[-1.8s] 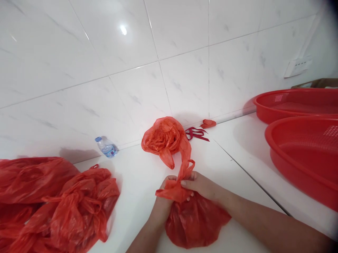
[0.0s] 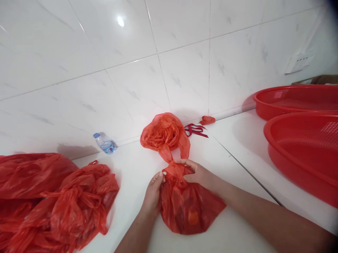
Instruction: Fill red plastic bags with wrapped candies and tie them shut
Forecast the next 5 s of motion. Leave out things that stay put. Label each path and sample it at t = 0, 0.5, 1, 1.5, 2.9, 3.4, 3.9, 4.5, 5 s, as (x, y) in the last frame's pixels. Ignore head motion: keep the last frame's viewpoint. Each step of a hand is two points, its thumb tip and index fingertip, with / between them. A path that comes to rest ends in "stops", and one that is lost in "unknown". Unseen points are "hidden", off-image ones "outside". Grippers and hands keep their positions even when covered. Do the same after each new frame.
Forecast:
red plastic bag with candies: (189, 202) (190, 207) (193, 201) (195, 194) hidden (141, 202) outside (9, 243) (9, 243)
left hand: (163, 172)/(164, 183) (170, 180)/(171, 190) (177, 181)/(176, 189) (175, 184)/(176, 192) unknown
right hand: (183, 179)/(177, 163) (186, 178)/(183, 180) (188, 173)/(184, 168) (197, 157)/(197, 152) unknown

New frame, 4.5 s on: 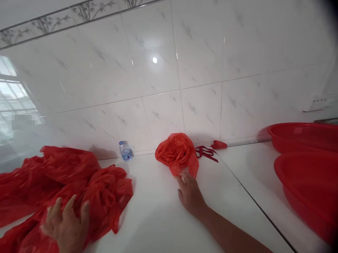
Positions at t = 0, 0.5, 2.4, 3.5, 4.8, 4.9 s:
left hand: (89, 202)/(79, 191) (178, 160)/(178, 151) (149, 137)/(147, 136) unknown
right hand: (184, 188)/(175, 178) (185, 170)/(182, 157) (176, 167)/(179, 154) (180, 147)/(179, 148) unknown

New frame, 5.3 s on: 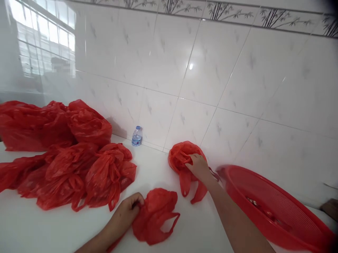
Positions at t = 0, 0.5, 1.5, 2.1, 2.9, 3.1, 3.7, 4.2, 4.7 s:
red plastic bag with loop handles: (156, 214) (167, 215) (190, 208) (198, 232) (192, 217) (189, 229) (189, 242) (189, 246) (185, 229)
left hand: (136, 211)/(141, 210) (160, 200)/(157, 202) (162, 187)/(161, 199) (173, 200)/(171, 215) (204, 236)/(201, 234) unknown
right hand: (187, 163)/(188, 157) (177, 229)/(176, 204) (227, 236)/(223, 231) (203, 243)/(192, 231) (201, 233)/(200, 215) (209, 228)/(208, 218) outside/(194, 240) (203, 220)/(199, 207) (263, 205)/(267, 196)

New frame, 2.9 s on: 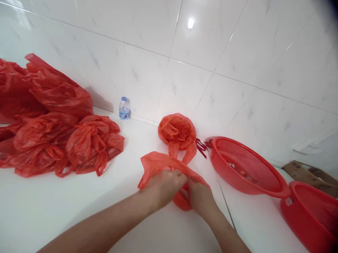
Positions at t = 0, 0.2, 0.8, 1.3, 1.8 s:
red plastic bag with loop handles: (174, 177) (173, 186) (170, 194) (171, 197) (169, 186)
right hand: (182, 188)/(183, 176) (189, 185)/(190, 178) (183, 207)/(176, 193) (185, 179)/(184, 170) (239, 166)/(243, 159)

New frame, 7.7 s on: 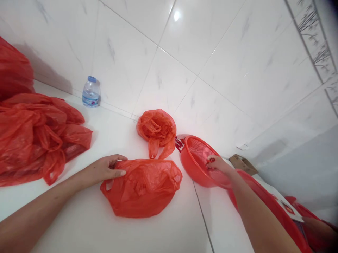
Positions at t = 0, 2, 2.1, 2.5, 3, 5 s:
red plastic bag with loop handles: (144, 187) (144, 190) (144, 189) (145, 189) (142, 192) (167, 179)
handful of red wrapped candies: (211, 162) (150, 180) (150, 180) (150, 180) (150, 180) hidden
small bunch of dark red wrapped candies: hidden hidden hidden (187, 159) (152, 189) hidden
left hand: (128, 171)/(129, 165) (127, 171)/(128, 162) (127, 172)/(128, 163) (127, 172)/(128, 163) (125, 175)/(128, 163) (149, 188)/(147, 162)

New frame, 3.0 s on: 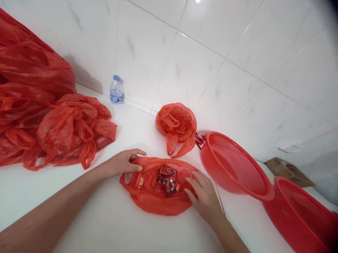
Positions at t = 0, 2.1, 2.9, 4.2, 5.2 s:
red plastic bag with loop handles: (160, 187) (185, 179) (186, 169) (179, 187) (186, 196)
left hand: (143, 168)/(146, 156) (166, 186)/(164, 158) (166, 151)/(167, 150) unknown
right hand: (189, 189)/(186, 180) (213, 208)/(207, 174) (216, 174)/(205, 158) (198, 170)/(193, 168) (201, 173)/(194, 185)

